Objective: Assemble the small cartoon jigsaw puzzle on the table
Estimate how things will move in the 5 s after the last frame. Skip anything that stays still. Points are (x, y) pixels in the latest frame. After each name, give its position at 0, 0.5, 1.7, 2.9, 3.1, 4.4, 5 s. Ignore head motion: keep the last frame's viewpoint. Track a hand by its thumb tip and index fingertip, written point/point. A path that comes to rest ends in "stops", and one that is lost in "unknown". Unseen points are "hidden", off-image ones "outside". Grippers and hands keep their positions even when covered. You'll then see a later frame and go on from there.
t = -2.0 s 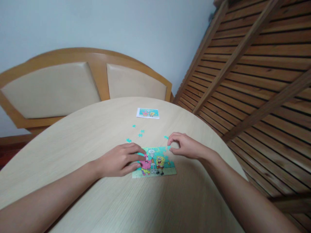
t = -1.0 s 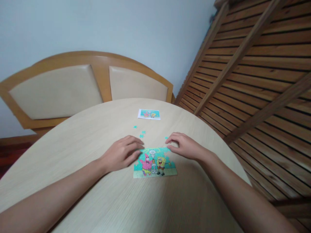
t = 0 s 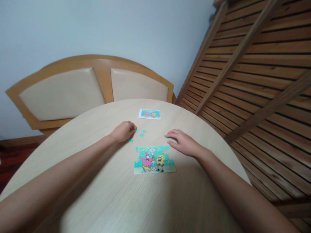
turquoise puzzle piece: (135, 128) (134, 132) (139, 151) (139, 153) (138, 153) hidden hidden
turquoise puzzle piece: (131, 140) (131, 140) hidden hidden hidden (140, 148) (140, 149)
left hand: (134, 130)/(135, 131) (133, 134)/(134, 133) (140, 151)/(140, 152) (138, 156)/(139, 155) (133, 146)/(136, 143) (138, 155)/(140, 149) (138, 155)/(141, 151)
right hand: (168, 141)/(164, 138) (168, 141)/(164, 138) (166, 143)/(162, 138) (154, 167)/(149, 151) stops

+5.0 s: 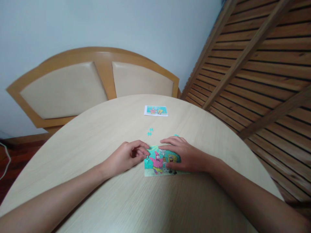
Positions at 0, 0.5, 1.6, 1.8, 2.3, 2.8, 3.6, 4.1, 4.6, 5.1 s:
cartoon jigsaw puzzle: (165, 160) (165, 160) (160, 158) (158, 157) (152, 155) stops
turquoise puzzle piece: (176, 136) (176, 136) (176, 136) (176, 136) (176, 136) (175, 141) (170, 145) stops
left hand: (147, 157)/(150, 151) (146, 156)/(151, 152) (151, 164)/(158, 151) (150, 172)/(160, 158) (147, 168)/(156, 157) stops
right hand: (165, 169)/(158, 150) (166, 168)/(158, 150) (160, 166)/(153, 149) (168, 143)/(163, 138) (178, 137)/(174, 136) (179, 142)/(176, 140) (170, 144)/(169, 145) (169, 147)/(165, 147) (169, 145)/(165, 144) (169, 148)/(167, 144)

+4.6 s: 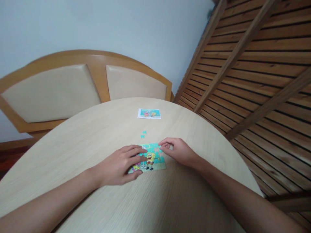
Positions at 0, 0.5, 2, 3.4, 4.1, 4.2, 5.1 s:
turquoise puzzle piece: (145, 132) (145, 132) (145, 132) (168, 143) (161, 152) (161, 152) (159, 156)
right hand: (161, 147)/(158, 147) (161, 150)/(159, 146) (159, 152)/(159, 149) (171, 144)/(168, 142) (162, 152)/(160, 153) (162, 152)/(160, 153) (165, 162)/(161, 161)

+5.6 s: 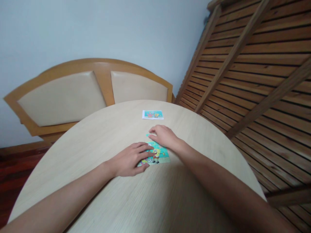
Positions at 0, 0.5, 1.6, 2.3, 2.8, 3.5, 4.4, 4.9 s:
cartoon jigsaw puzzle: (151, 153) (151, 153) (151, 153) (151, 153) (151, 153) (151, 153) (151, 151) (156, 148)
turquoise puzzle piece: (148, 135) (157, 136) (165, 135) (160, 143) (160, 144) hidden hidden hidden
left hand: (147, 166)/(157, 155) (148, 165)/(158, 156) (147, 166)/(157, 156) (148, 167)/(158, 156) (147, 167)/(157, 155) (148, 166)/(157, 155) (146, 155)/(148, 142) (140, 146)/(140, 137)
right hand: (149, 135)/(149, 133) (159, 137)/(154, 136) (165, 138)/(164, 135) (161, 144)/(159, 144) (160, 144)/(159, 145) (161, 159)/(160, 151) (147, 179)/(148, 152) (152, 170)/(152, 147)

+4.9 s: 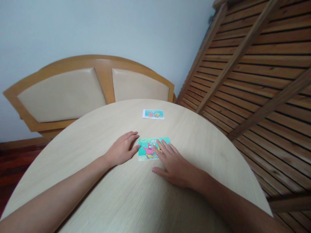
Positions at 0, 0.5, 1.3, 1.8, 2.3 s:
cartoon jigsaw puzzle: (155, 149) (176, 138) (177, 115) stops
left hand: (140, 145)/(139, 137) (140, 145)/(140, 138) (142, 146)/(142, 136) (146, 155)/(146, 140) unknown
right hand: (151, 171)/(152, 148) (159, 163)/(164, 146) (162, 125)/(168, 117) (166, 151)/(167, 136) (166, 153)/(167, 137)

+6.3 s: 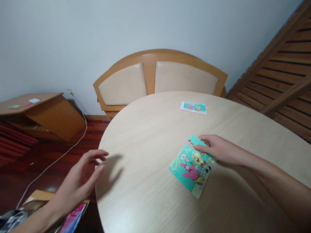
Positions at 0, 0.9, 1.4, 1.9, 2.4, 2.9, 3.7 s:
cartoon jigsaw puzzle: (192, 166) (203, 153) (198, 152) (193, 151) (190, 149) (196, 152) (197, 150)
left hand: (98, 165)/(103, 155) (194, 179)/(198, 133) (190, 169)/(193, 130) (190, 168)/(197, 133) (189, 166)/(190, 134) (187, 163)/(192, 136) (186, 152)/(192, 144)
right hand: (193, 147)/(195, 151) (196, 148)/(197, 144) (196, 145)/(192, 140) (187, 153)/(187, 148) (187, 156)/(187, 145) (193, 149)/(189, 137) (191, 157)/(191, 147)

